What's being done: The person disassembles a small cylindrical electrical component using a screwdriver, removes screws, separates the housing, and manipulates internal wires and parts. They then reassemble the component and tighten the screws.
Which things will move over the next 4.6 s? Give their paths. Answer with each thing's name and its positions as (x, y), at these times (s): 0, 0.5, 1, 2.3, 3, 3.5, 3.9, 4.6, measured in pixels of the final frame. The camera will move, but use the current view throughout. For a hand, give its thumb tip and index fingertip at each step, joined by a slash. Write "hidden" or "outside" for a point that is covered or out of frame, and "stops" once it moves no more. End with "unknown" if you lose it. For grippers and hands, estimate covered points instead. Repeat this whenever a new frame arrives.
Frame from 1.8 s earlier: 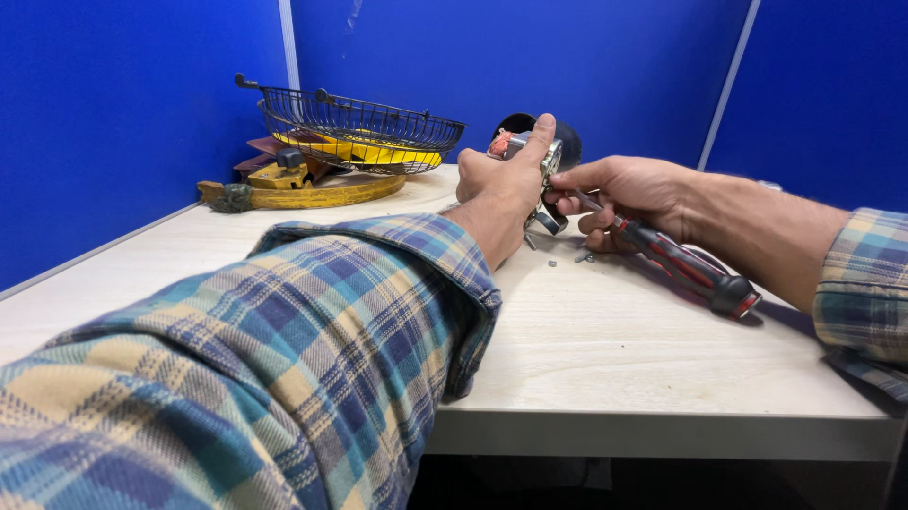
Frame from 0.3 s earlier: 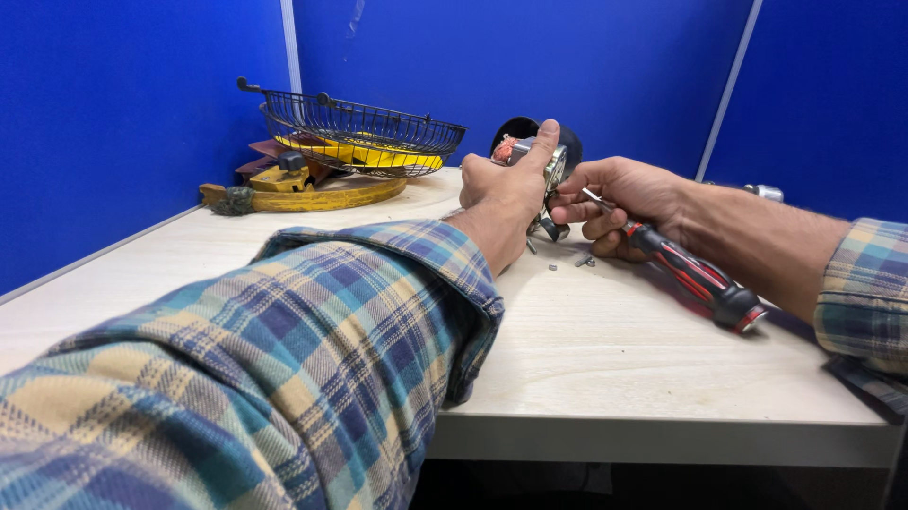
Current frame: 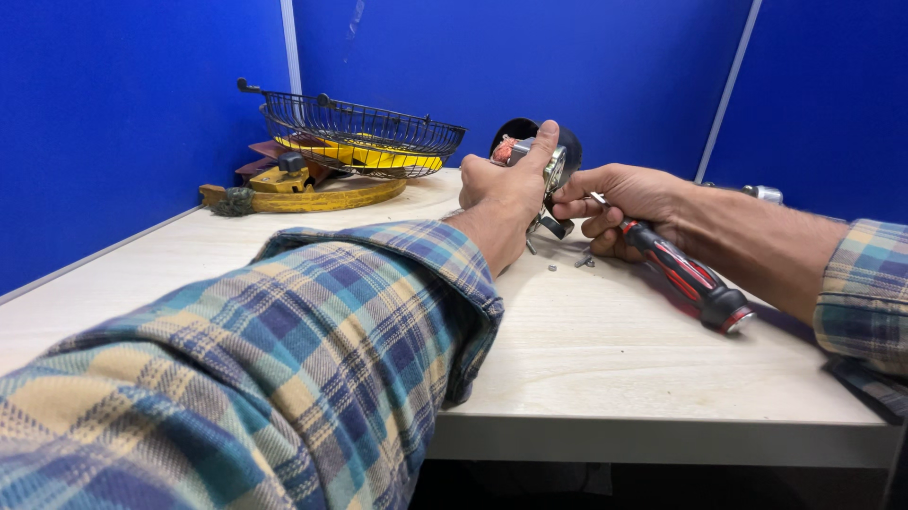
red and black screwdriver: (675, 265) (676, 264) (674, 265) (677, 265) (687, 270) (676, 265) (715, 243) (708, 250)
motor stator with copper windings: (516, 152) (516, 152) (515, 152) (513, 151) (510, 153) (511, 151) (494, 154) hidden
brass-colored motor end cover: (553, 173) (554, 173) (551, 172) (550, 171) (547, 174) (548, 172) (533, 172) (532, 179)
small bent metal bracket: (553, 225) (557, 226) (554, 225) (553, 224) (544, 232) (547, 225) (629, 192) (608, 223)
left hand: (554, 128)/(512, 176) (556, 130)/(512, 177) (552, 126)/(505, 175) (552, 126)/(507, 176) (548, 124)/(501, 175) (549, 124)/(500, 176) (532, 124)/(485, 179) (515, 136)/(493, 179)
right hand: (561, 195)/(564, 201) (563, 197)/(565, 205) (563, 196)/(562, 202) (564, 192)/(562, 205) (563, 196)/(560, 202) (562, 189)/(566, 195) (641, 161)/(648, 170) (638, 198)/(628, 187)

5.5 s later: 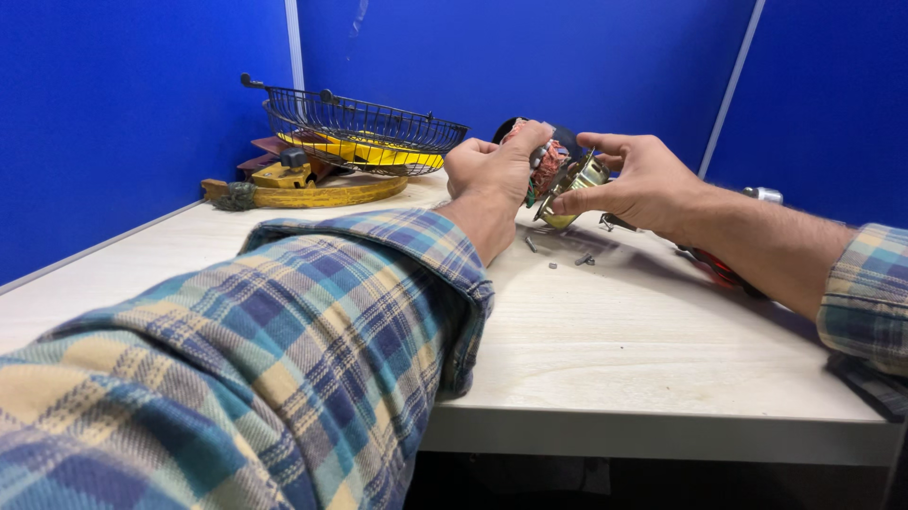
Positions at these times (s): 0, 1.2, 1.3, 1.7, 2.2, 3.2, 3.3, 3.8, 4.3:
motor stator with copper windings: (546, 164) (478, 157) (471, 161) (506, 189) (505, 194) (481, 183) (481, 183) (480, 180) (496, 130)
brass-colored motor end cover: (573, 191) (614, 132) (651, 103) (590, 155) (581, 183) (558, 185) (551, 192) (553, 217) (574, 223)
left hand: (548, 128)/(515, 154) (512, 157)/(456, 160) (501, 154)/(448, 162) (498, 159)/(470, 179) (508, 153)/(467, 175) (477, 174)/(444, 151) (477, 174)/(444, 151) (473, 167)/(440, 148) (463, 116)/(464, 99)
right hand: (554, 211)/(578, 138) (659, 84)/(609, 149) (702, 66)/(635, 127) (626, 102)/(595, 170) (606, 139)/(597, 178) (600, 226)/(544, 186) (590, 233)/(532, 194) (564, 223)/(553, 215) (576, 185)/(566, 152)

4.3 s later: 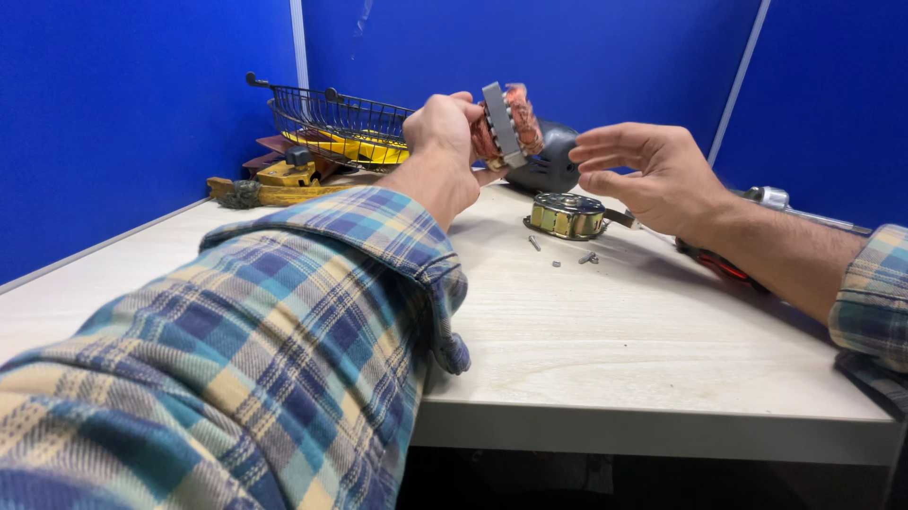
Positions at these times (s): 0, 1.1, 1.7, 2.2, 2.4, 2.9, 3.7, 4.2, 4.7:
motor stator with copper windings: (505, 127) (468, 186) (433, 190) stops
black plastic motor housing: (548, 159) (548, 159) (548, 159) (548, 159) (548, 159) (548, 159) (607, 162) (595, 153) (600, 155)
thin red and black wires: hidden (536, 191) (557, 180) (574, 172) (574, 174) (592, 170) (589, 163) (594, 178) (598, 177)
left hand: (472, 114)/(473, 96) (467, 133)/(462, 150) (575, 179)/(585, 154) (571, 188)/(555, 187) (563, 172)/(555, 172) (581, 161)/(579, 178) (568, 153)/(565, 171) (611, 185)/(590, 186) (589, 177)/(584, 189)
right hand: (586, 181)/(576, 149) (600, 185)/(587, 162) (630, 172)/(620, 174) (630, 181)/(617, 182) (625, 183)/(614, 181) (604, 193)/(594, 166) (643, 185)/(613, 164) (599, 189)/(600, 180) (602, 184)/(601, 182)

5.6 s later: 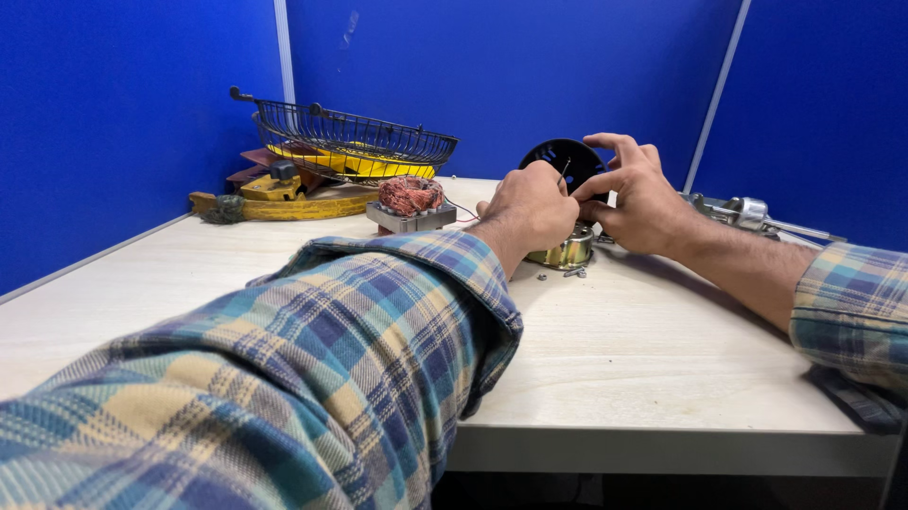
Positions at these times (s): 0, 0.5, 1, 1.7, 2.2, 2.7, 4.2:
left hand: (566, 207)/(563, 206) (567, 209)/(563, 211) (561, 202)/(559, 206) (571, 213)/(560, 198) (578, 209)/(567, 192) (571, 210)/(551, 195) (573, 193)/(554, 188)
right hand: (580, 217)/(571, 209) (587, 206)/(571, 207) (580, 212)/(569, 201) (575, 207)/(573, 210) (566, 205)/(571, 210) (573, 208)/(575, 204) (577, 203)/(579, 202)

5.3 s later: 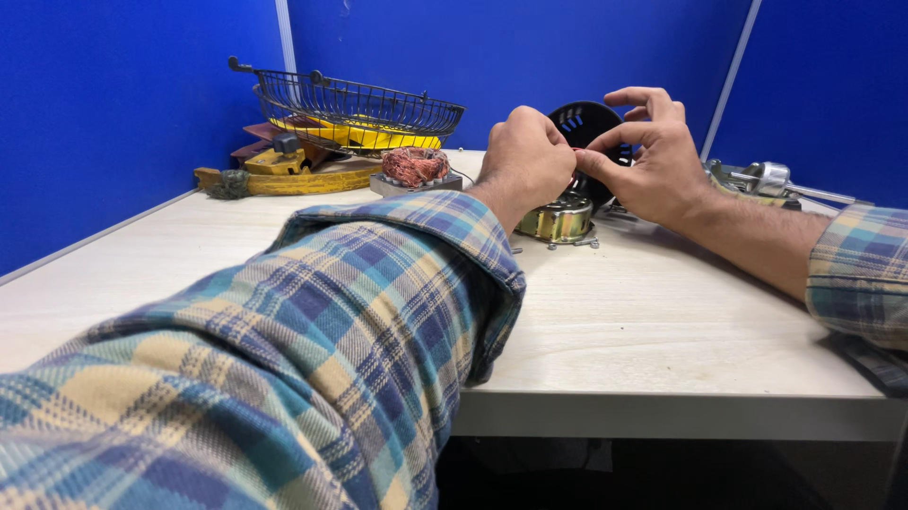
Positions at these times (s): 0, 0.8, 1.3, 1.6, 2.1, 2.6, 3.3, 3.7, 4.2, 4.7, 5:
black plastic motor housing: (589, 149) (593, 151) (594, 150) (597, 150) (590, 149) (591, 146) (596, 137) (597, 132) (577, 145) stops
thin red and black wires: (576, 150) (579, 151) (582, 153) (585, 159) (585, 153) (578, 154) (588, 153) (591, 152) (594, 151) (587, 157) (589, 159)
left hand: (565, 153)/(563, 156) (567, 149)/(564, 160) (566, 152)/(569, 159) (565, 153)/(569, 161) (564, 153)/(569, 163) (566, 152)/(565, 164) (573, 155)/(570, 159) (580, 156)/(571, 156) (585, 161)/(553, 147) (577, 158)/(573, 164) (575, 158)/(576, 167)
right hand: (580, 166)/(593, 167) (587, 153)/(583, 159) (585, 148)/(580, 154) (591, 165)/(591, 162) (599, 151)/(586, 143) (588, 151)/(581, 158) (586, 168)/(577, 164) (581, 171)/(576, 165) (609, 144)/(614, 144) (586, 163)/(582, 174) (590, 160)/(588, 164)

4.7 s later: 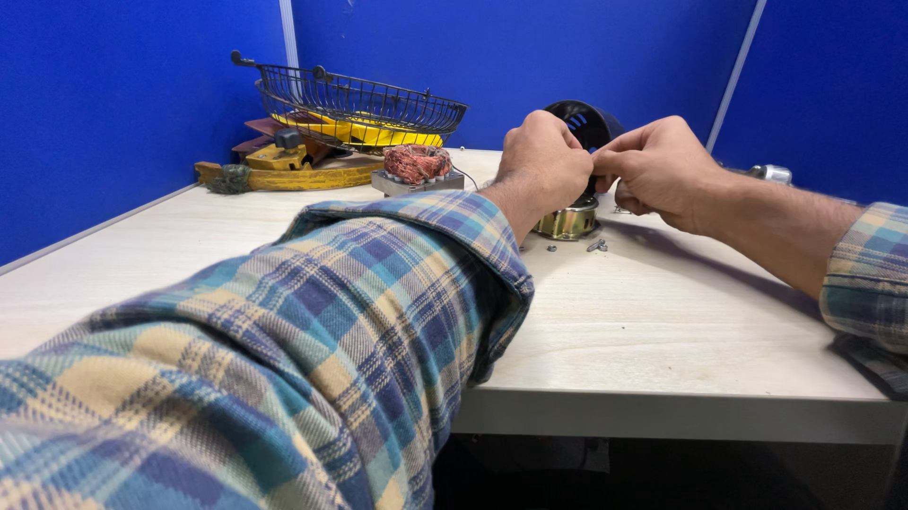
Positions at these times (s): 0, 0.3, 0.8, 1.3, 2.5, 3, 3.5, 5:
motor stator with copper windings: (417, 170) (417, 170) (417, 170) (417, 170) (417, 170) (417, 170) hidden (485, 195)
brass-colored motor end cover: (567, 220) (567, 220) (567, 220) (567, 220) (567, 220) (567, 220) (567, 220) (591, 202)
black plastic motor housing: (585, 139) (585, 139) (585, 139) (585, 139) (581, 132) (567, 130) stops
thin red and black wires: (592, 157) (593, 159) (599, 164) (567, 127) (534, 202) (534, 202) (486, 190) (486, 190)
left hand: (582, 158)/(578, 164) (579, 158)/(580, 167) (575, 162)/(580, 165) (554, 121)/(555, 128) (545, 149)/(518, 119) (543, 144)/(523, 127) (467, 93)/(448, 85) (513, 168)/(472, 132)
right hand: (590, 163)/(586, 174) (595, 161)/(593, 164) (609, 150)/(607, 171) (630, 142)/(622, 146) (612, 145)/(600, 121) (580, 182)/(577, 177) (574, 171)/(580, 176) (579, 212)/(585, 173)

